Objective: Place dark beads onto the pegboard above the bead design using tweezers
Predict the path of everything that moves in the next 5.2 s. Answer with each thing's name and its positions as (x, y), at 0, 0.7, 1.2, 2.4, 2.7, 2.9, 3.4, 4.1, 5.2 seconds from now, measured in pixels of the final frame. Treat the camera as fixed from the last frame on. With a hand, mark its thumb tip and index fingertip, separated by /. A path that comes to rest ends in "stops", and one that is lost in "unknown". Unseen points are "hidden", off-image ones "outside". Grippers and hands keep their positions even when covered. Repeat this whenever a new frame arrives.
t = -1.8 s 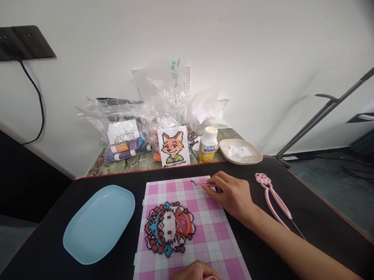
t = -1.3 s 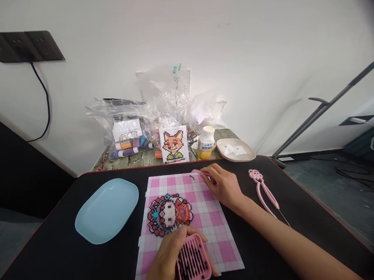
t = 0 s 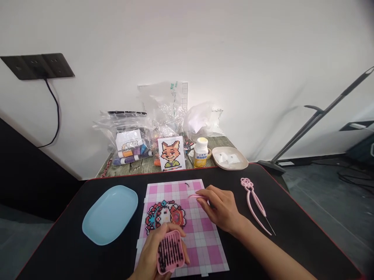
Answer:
pink tweezers: (198, 197) (200, 196) (187, 222) (200, 213) (187, 228) (186, 227) (186, 228) (187, 227) (199, 181)
pink grooved bead tray: (171, 252) (169, 252) (171, 235) (189, 263) (175, 241) (175, 242) (176, 243) (177, 242) (187, 259)
left hand: (166, 221)/(181, 238) (169, 222)/(179, 234) (170, 212)/(179, 219) (183, 231)/(199, 241) (170, 216)/(187, 219) (171, 216)/(186, 220) (173, 216)/(186, 223) (171, 214)/(186, 222) (180, 228)/(195, 241)
right hand: (199, 199)/(197, 196) (207, 197)/(202, 194) (190, 224)/(187, 219) (200, 214)/(197, 214) (189, 233)/(190, 228) (189, 229)/(190, 227) (188, 229)/(190, 227) (188, 229)/(192, 227) (200, 182)/(204, 184)

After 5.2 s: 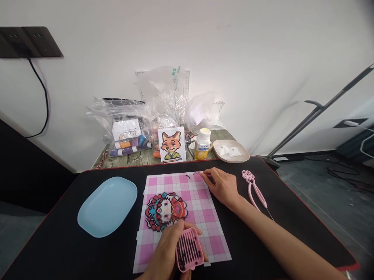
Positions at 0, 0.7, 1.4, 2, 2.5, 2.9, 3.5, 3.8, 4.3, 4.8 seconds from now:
pink tweezers: (200, 173) (201, 175) (200, 176) (199, 176) (200, 183) (193, 212) stops
pink grooved bead tray: (189, 250) (190, 252) (191, 251) (190, 251) (182, 239) (178, 228) (177, 228) (178, 228) stops
left hand: (183, 219)/(197, 232) (184, 222)/(201, 243) (186, 219)/(202, 241) (187, 223)/(202, 242) (175, 211)/(190, 220) (172, 204)/(184, 210) (169, 204)/(183, 207) (171, 204)/(184, 208) (171, 206)/(187, 208) (173, 207)/(185, 205)
right hand: (202, 173)/(205, 175) (202, 175)/(204, 176) (199, 175)/(203, 178) (198, 175)/(202, 178) (201, 184)/(204, 183) (192, 214)/(197, 211) stops

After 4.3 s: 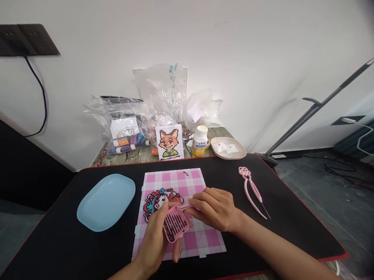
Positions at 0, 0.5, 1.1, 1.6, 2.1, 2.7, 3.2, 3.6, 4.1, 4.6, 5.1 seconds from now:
pink tweezers: (188, 206) (188, 207) (187, 206) (199, 176) (198, 173) (198, 173) (198, 173) (196, 196) (189, 207) stops
pink grooved bead tray: (175, 224) (175, 225) (176, 224) (177, 227) (182, 239) (182, 239) (182, 239) (177, 229) (176, 223) stops
left hand: (168, 201)/(184, 203) (169, 202)/(181, 200) (169, 202)/(183, 203) (170, 203)/(181, 207) (173, 211)/(188, 219) (173, 213)/(187, 218) (174, 213)/(190, 220) (170, 206)/(184, 209) (169, 203)/(182, 199) stops
right hand: (188, 207)/(191, 205) (187, 207)/(192, 203) (187, 205)/(191, 204) (197, 176)/(203, 178) (196, 172)/(202, 175) (194, 172)/(201, 176) (195, 172)/(201, 175) (197, 197)/(199, 192) (189, 208)/(192, 203) (187, 208)/(191, 205) (187, 210)/(192, 206)

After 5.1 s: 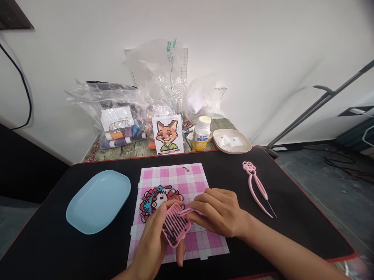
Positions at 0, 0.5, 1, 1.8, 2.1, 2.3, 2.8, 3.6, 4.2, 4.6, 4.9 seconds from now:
pink tweezers: (188, 211) (189, 208) (203, 168) (199, 168) (199, 168) (199, 168) (198, 198) (190, 206) (202, 167) (200, 168) (199, 169)
pink grooved bead tray: (175, 225) (175, 224) (183, 243) (184, 242) (184, 242) (183, 241) (173, 223) (174, 222) (182, 237) stops
left hand: (166, 204)/(181, 201) (165, 203)/(181, 199) (174, 213)/(190, 221) (174, 216)/(191, 225) (173, 215)/(188, 221) (173, 219)/(186, 220) (165, 200)/(181, 203) (165, 200)/(181, 198) (172, 210)/(187, 216) stops
right hand: (187, 213)/(193, 209) (189, 209)/(193, 208) (201, 166)/(205, 168) (196, 167)/(203, 171) (196, 168)/(203, 171) (196, 168)/(202, 171) (197, 198)/(198, 195) (188, 207)/(193, 205) (201, 167)/(206, 168) (198, 167)/(204, 170) (197, 168)/(204, 172)

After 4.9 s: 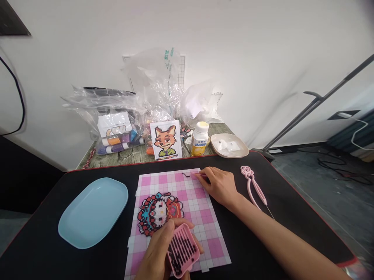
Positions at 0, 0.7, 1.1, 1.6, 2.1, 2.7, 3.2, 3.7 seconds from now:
pink tweezers: (199, 174) (199, 174) (199, 174) (199, 174) (198, 183) (195, 218) (192, 221) (188, 221)
pink grooved bead tray: (183, 250) (183, 250) (183, 249) (182, 248) (180, 245) (178, 242) (175, 236) (174, 234)
left hand: (171, 222)/(185, 223) (169, 223)/(184, 221) (168, 223)/(183, 222) (170, 225)/(182, 220) (168, 218)/(183, 218) (168, 219)/(182, 213) (164, 212)/(180, 210) (165, 212)/(181, 207)
right hand: (196, 173)/(203, 177) (196, 174)/(203, 177) (196, 174)/(201, 175) (197, 173)/(201, 175) (197, 183)/(200, 183) (198, 222)/(197, 210) (194, 224)/(195, 213) (187, 224)/(192, 216)

